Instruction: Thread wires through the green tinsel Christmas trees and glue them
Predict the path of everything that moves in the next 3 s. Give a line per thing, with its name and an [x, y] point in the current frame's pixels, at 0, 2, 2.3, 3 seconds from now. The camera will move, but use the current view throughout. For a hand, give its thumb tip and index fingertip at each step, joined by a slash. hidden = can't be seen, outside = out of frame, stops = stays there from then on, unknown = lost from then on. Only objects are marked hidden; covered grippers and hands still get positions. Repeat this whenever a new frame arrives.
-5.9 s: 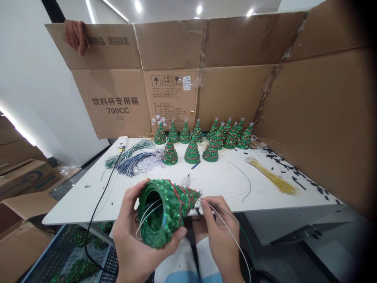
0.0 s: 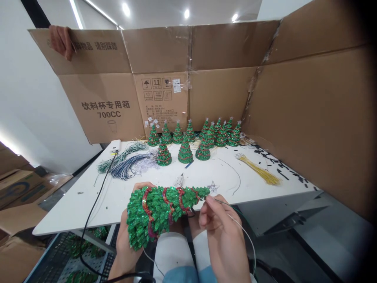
white and green wire pair: [244, 232] [231, 220] [220, 201] [231, 223]
left hand: [141, 213]/[138, 199] [151, 207]/[150, 190] [151, 209]/[152, 191] [154, 210]/[166, 207]
right hand: [207, 194]/[206, 209] [199, 191]/[199, 198] [198, 192]/[200, 199] [201, 190]/[200, 195]

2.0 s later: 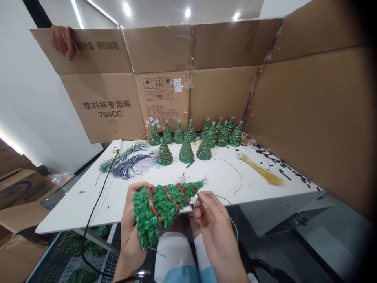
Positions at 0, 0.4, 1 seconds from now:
white and green wire pair: [233, 220] [221, 201] [233, 223]
left hand: [152, 207]/[151, 190] [152, 209]/[153, 191] [155, 209]/[167, 207]

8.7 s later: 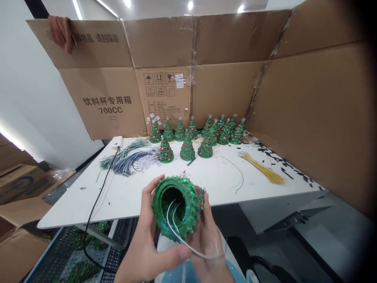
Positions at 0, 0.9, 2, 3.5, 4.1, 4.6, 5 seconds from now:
white and green wire pair: [203, 255] [237, 228] [250, 237] [253, 235] [251, 232] [241, 238] [218, 241]
left hand: [186, 248]/[161, 177] [176, 212]/[168, 187] [173, 209]/[167, 187] [178, 211]/[168, 188] stops
right hand: [206, 191]/[187, 186] [195, 208]/[197, 190] [213, 198]/[213, 201] [217, 194]/[223, 199] [217, 194]/[222, 199] [214, 197]/[220, 202] [210, 199]/[211, 204]

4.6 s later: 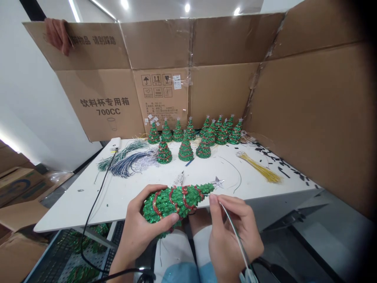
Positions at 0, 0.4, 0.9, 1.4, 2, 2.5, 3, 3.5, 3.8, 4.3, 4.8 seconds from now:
white and green wire pair: [237, 236] [214, 239] [239, 235] [236, 238] [248, 231] [238, 238] [244, 231] [228, 235] [230, 234] [227, 238] [233, 237]
right hand: [211, 196]/[216, 200] [207, 198]/[207, 202] [208, 194]/[214, 200] [211, 198]/[217, 204] [215, 194]/[220, 201] [212, 199]/[218, 204] [211, 194]/[216, 200] [210, 196]/[215, 201] stops

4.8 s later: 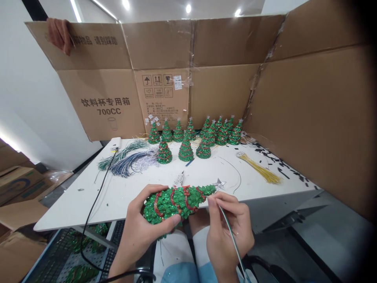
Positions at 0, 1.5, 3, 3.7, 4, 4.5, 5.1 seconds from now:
left hand: [177, 213]/[167, 191] [177, 211]/[166, 190] [176, 208]/[166, 189] [176, 207]/[165, 189] [176, 208]/[166, 189] [175, 206]/[164, 189] [174, 205]/[163, 188]
right hand: [210, 199]/[215, 204] [211, 197]/[215, 202] [208, 195]/[212, 200] [207, 194]/[210, 200] [207, 194]/[211, 200] [203, 195]/[207, 200] [207, 196]/[212, 201]

